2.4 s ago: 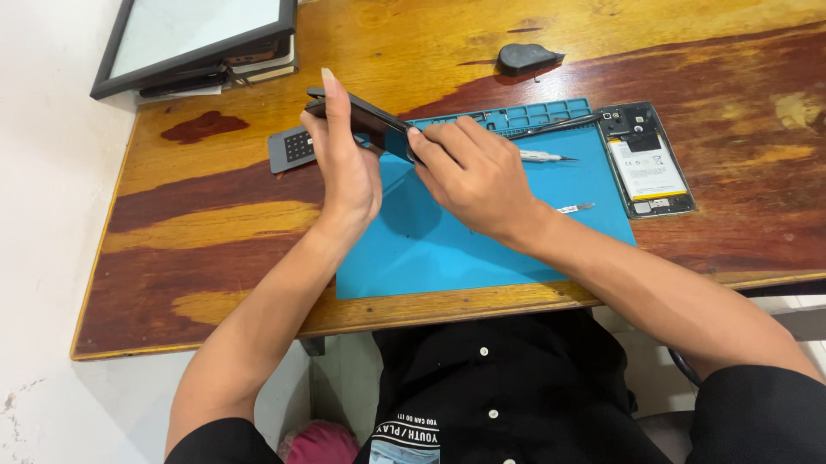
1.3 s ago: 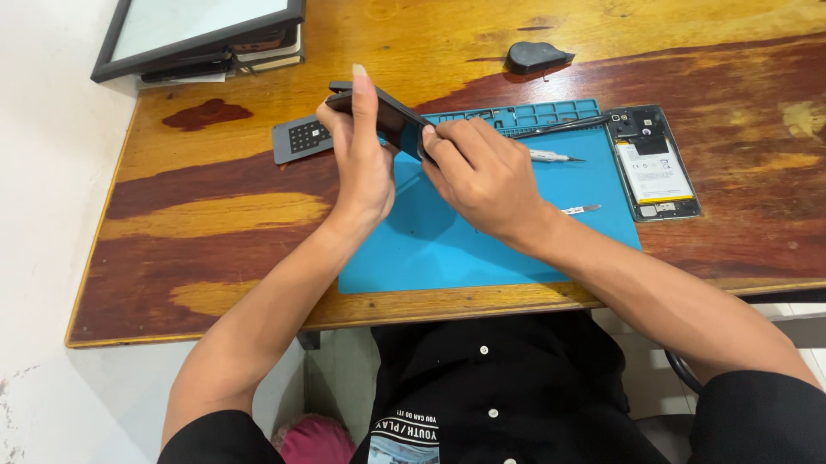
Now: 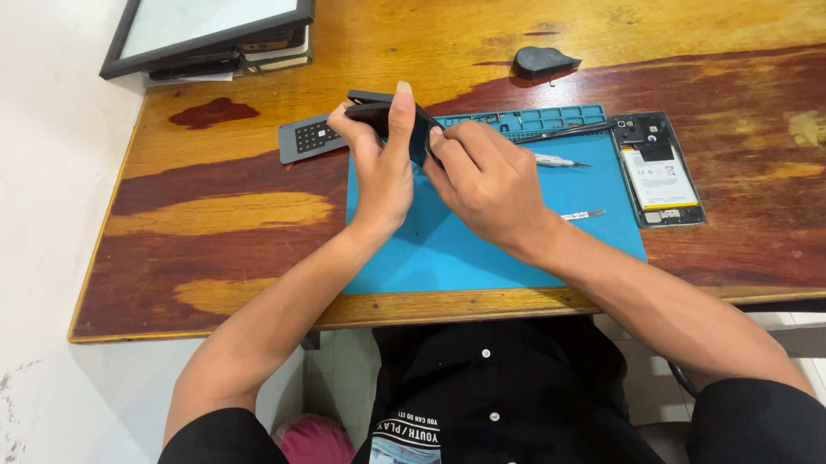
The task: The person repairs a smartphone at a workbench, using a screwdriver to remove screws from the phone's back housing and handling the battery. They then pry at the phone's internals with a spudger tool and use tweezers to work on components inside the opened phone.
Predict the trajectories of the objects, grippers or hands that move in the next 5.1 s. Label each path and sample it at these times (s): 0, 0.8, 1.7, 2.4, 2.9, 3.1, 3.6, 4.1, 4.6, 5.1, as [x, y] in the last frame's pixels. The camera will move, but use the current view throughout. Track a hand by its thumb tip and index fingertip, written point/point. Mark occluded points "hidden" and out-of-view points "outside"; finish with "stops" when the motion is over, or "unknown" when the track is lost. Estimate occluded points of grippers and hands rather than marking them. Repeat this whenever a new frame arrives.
smartphone body with exposed circuit board: [392, 122] [389, 119] [383, 116] [357, 115] [252, 90] [259, 91] [260, 95] [274, 97] [374, 171] [404, 168]
black phone back housing frame: [390, 102] [390, 101] [406, 99] [439, 90] [374, 205] [375, 208] [371, 208] [369, 217] [374, 236] [374, 236]
white phone battery with yellow edges: hidden hidden hidden hidden hidden hidden [286, 102] [300, 105] [382, 195] [412, 191]
thin dark pry card: [426, 146] [420, 145] [467, 134] [499, 113] [398, 249] [387, 245] hidden hidden hidden [508, 202]
left hand: [401, 97]/[376, 106] [406, 100]/[380, 112] [409, 104]/[385, 105] [275, 68]/[307, 72] [134, 54]/[195, 58] [142, 51]/[199, 56] [144, 48]/[211, 53] [157, 43]/[227, 51] [326, 91]/[385, 120] [370, 94]/[448, 83]
right hand: [429, 146]/[437, 144] [429, 146]/[434, 138] [441, 120]/[449, 107] [475, 86]/[488, 84] [409, 240]/[417, 243] [421, 257]/[422, 248] [393, 279]/[395, 211] [394, 279]/[396, 230] [498, 145]/[518, 110] [481, 204]/[482, 163]

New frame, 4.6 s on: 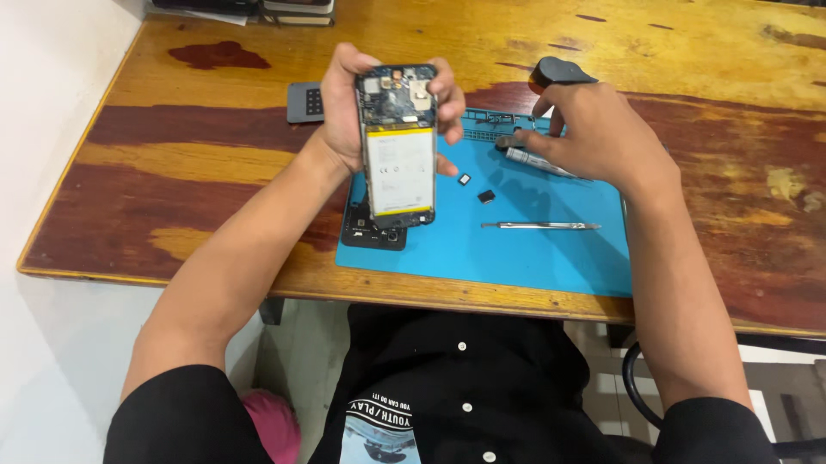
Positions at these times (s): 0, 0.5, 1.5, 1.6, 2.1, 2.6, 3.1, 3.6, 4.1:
smartphone body with exposed circuit board: [398, 144] [423, 148] [445, 145] [446, 145] [444, 143] [444, 145] [409, 104] [404, 89] [451, 150]
white phone battery with yellow edges: [400, 170] [426, 173] [442, 169] [442, 169] [441, 168] [440, 169] [418, 120] [415, 109] [447, 174]
silver metal spudger: [541, 226] [541, 226] [559, 225] [563, 220] [567, 158] [528, 181] [503, 135] [486, 145] [617, 63]
left hand: [366, 52]/[418, 95] [405, 67]/[481, 73] [469, 153]/[497, 110] [469, 154]/[497, 109] [468, 152]/[495, 109] [469, 154]/[495, 108] [427, 85]/[436, 58] [424, 70]/[432, 33] [473, 156]/[491, 119]
right hand: [515, 144]/[538, 114] [488, 199]/[493, 160] [522, 236]/[521, 225] [521, 232]/[521, 218] [534, 144]/[529, 136] [495, 177]/[481, 163] [484, 159]/[471, 140] [473, 164]/[454, 144] [527, 96]/[532, 80]

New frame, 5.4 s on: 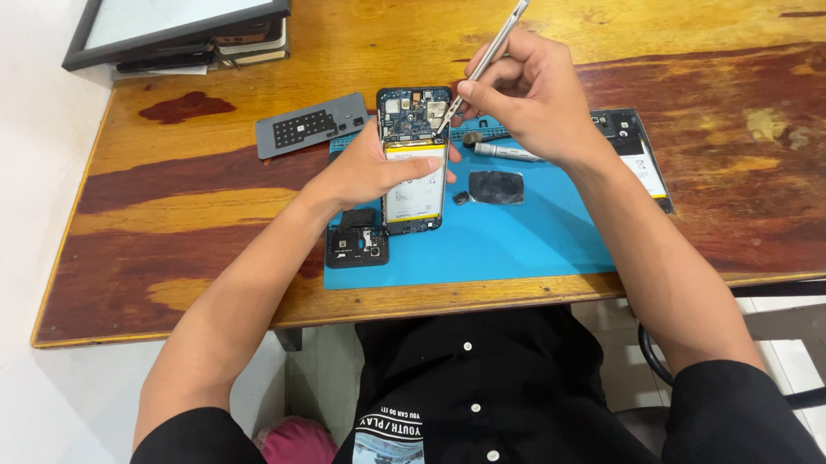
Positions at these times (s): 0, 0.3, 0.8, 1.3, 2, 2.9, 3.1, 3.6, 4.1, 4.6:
smartphone body with exposed circuit board: [414, 160] [416, 160] [414, 161] [415, 162] [416, 162] [346, 110] [322, 97] [315, 95] [317, 94] [332, 100]
white phone battery with yellow edges: [414, 182] [416, 182] [415, 184] [416, 184] [416, 186] [360, 125] [336, 108] [332, 107] [332, 106] [346, 115]
silver metal spudger: [485, 61] [490, 60] [484, 64] [488, 63] [483, 60] [489, 111] [484, 116] [477, 115] stops
left hand: [439, 164]/[456, 122] [440, 166]/[457, 122] [439, 165]/[455, 125] [440, 163]/[454, 127] [442, 165]/[456, 127] [317, 66]/[356, 40] [276, 57]/[313, 17] [265, 59]/[297, 17] [267, 53]/[303, 14] [289, 61]/[332, 24]
right hand: [465, 91]/[473, 76] [468, 89]/[477, 72] [461, 94]/[467, 82] [458, 99]/[464, 82] [450, 102]/[458, 87] [444, 119]/[467, 115] [438, 118]/[464, 120] [436, 113]/[455, 118] [436, 110]/[442, 126] [436, 115]/[444, 127]

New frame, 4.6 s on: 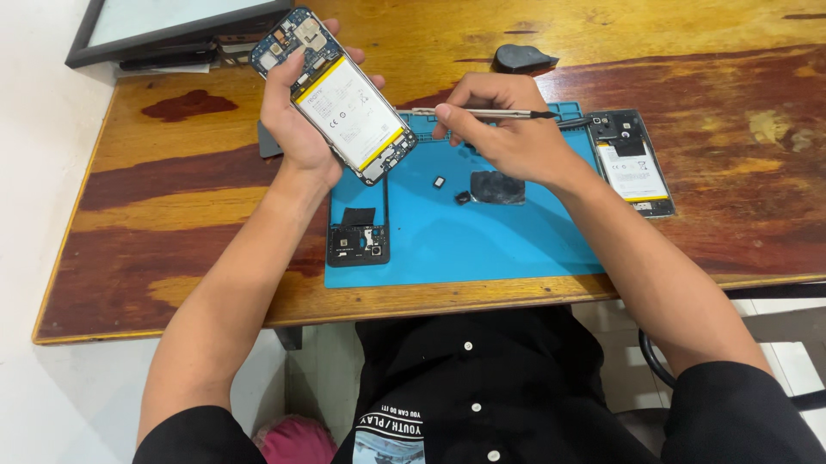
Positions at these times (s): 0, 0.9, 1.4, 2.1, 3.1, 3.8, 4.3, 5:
smartphone body with exposed circuit board: [334, 97] [358, 110] [360, 114] [368, 119] [365, 116] [352, 109] [357, 109] [366, 116]
white phone battery with yellow edges: [348, 112] [372, 132] [376, 136] [383, 141] [383, 132] [370, 127] [371, 130] [381, 135]
silver metal spudger: [480, 112] [479, 93] [473, 88] [481, 87] [481, 107] [470, 138] [480, 92] [474, 95]
left hand: [292, 57]/[335, 21] [344, 71]/[377, 46] [353, 77]/[374, 49] [355, 78]/[385, 56] [348, 86]/[361, 48] [293, 76]/[338, 36] [277, 73]/[343, 34] [323, 67]/[377, 47]
right hand: [438, 113]/[446, 125] [437, 109]/[440, 127] [456, 79]/[440, 112] [444, 91]/[431, 104] [436, 104]/[436, 110] [427, 122]/[434, 126] [444, 90]/[432, 122] [450, 84]/[419, 119]

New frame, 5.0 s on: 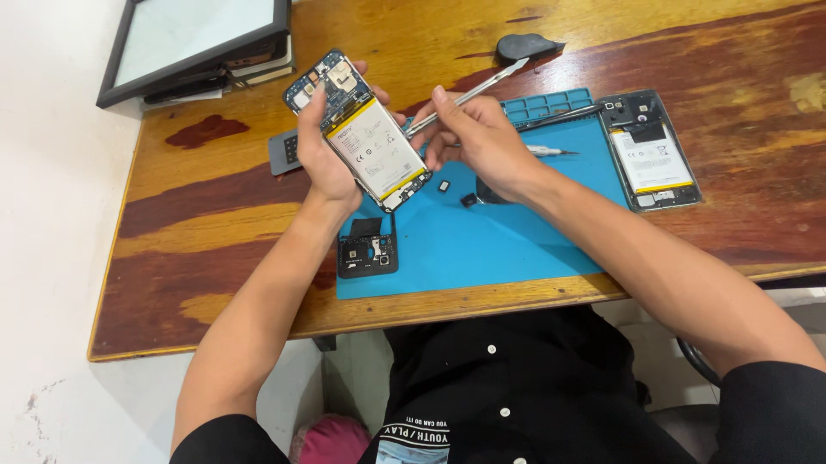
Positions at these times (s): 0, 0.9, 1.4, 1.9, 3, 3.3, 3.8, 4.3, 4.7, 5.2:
smartphone body with exposed circuit board: [359, 131] [296, 102] [296, 105] [302, 105] [334, 115] stops
white phone battery with yellow edges: [376, 148] [431, 159] [426, 195] [431, 230] [424, 237] stops
silver metal spudger: [466, 98] [486, 132] [480, 146] [475, 168] [475, 164] [530, 89] [542, 109] [518, 72] [481, 134] [527, 70]
black-handled cleaning brush: [552, 120] [552, 120] [552, 120] [552, 120] [552, 120] [552, 120] [528, 127] [473, 87] [435, 150] [531, 67]
silver precision screwdriver: [542, 151] [542, 151] [542, 151] [542, 151] [542, 151] [542, 151] [542, 151] [542, 151] [529, 141] [521, 134]
left hand: [310, 89]/[364, 61] [222, 53]/[278, 14] [233, 50]/[285, 13] [241, 53]/[293, 19] [282, 64]/[341, 40] [284, 70]/[350, 45] [265, 70]/[335, 41] [323, 86]/[352, 39] [313, 102]/[338, 35] [325, 94]/[337, 43]
right hand: [439, 90]/[413, 128] [432, 138]/[433, 140] [431, 177]/[448, 191] [439, 207]/[471, 226] [430, 189]/[462, 211] [500, 87]/[502, 82] [554, 135]/[548, 108] [507, 94]/[506, 93] [461, 151]/[478, 154] [529, 108]/[534, 92]

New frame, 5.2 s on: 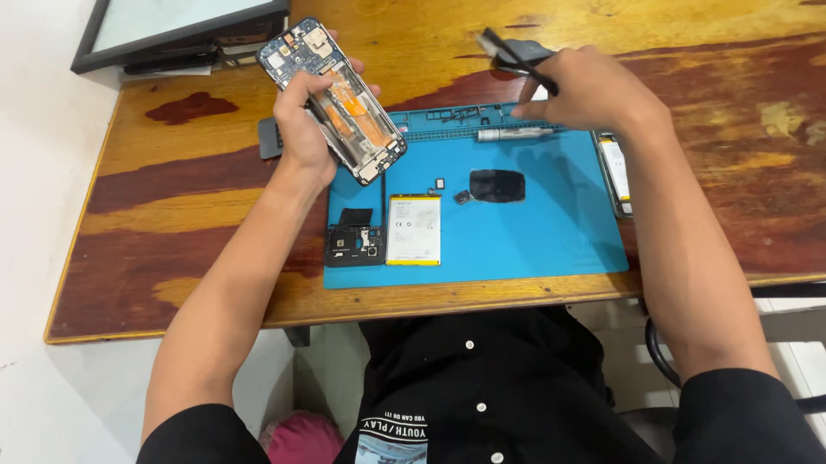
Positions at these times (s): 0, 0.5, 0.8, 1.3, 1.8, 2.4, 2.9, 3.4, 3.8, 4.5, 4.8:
smartphone body with exposed circuit board: [333, 102] [366, 108] [376, 110] [383, 114] [389, 119] [376, 116] [378, 118] [343, 95] [322, 83] stops
silver metal spudger: [523, 73] [444, 131] [441, 126] [454, 111] [445, 138] [447, 118] [438, 141] [459, 112] [481, 104] [467, 122] [455, 129]
black-handled cleaning brush: [529, 70] [453, 120] [448, 142] [483, 118] [455, 165] [488, 122] [466, 163] [446, 116] [436, 100] [432, 99] [427, 101]
silver precision screwdriver: [515, 134] [548, 129] [548, 129] hidden hidden hidden hidden hidden hidden hidden hidden
left hand: [324, 77]/[338, 28] [389, 114]/[363, 41] [400, 119]/[378, 51] [412, 119]/[390, 62] [425, 129]/[409, 76] [417, 118]/[399, 76] [416, 120]/[404, 84] [380, 89]/[362, 57] [355, 65]/[339, 41] [361, 74]/[339, 39] [362, 76]/[347, 38]
right hand: [523, 111]/[528, 95] [425, 143]/[448, 130] [438, 143]/[445, 126] [447, 124]/[442, 109] [451, 145]/[460, 132] [442, 129]/[446, 122] [434, 135]/[432, 114] [458, 138]/[475, 112] [448, 120]/[461, 103] [451, 115]/[456, 102] [441, 121]/[456, 117]

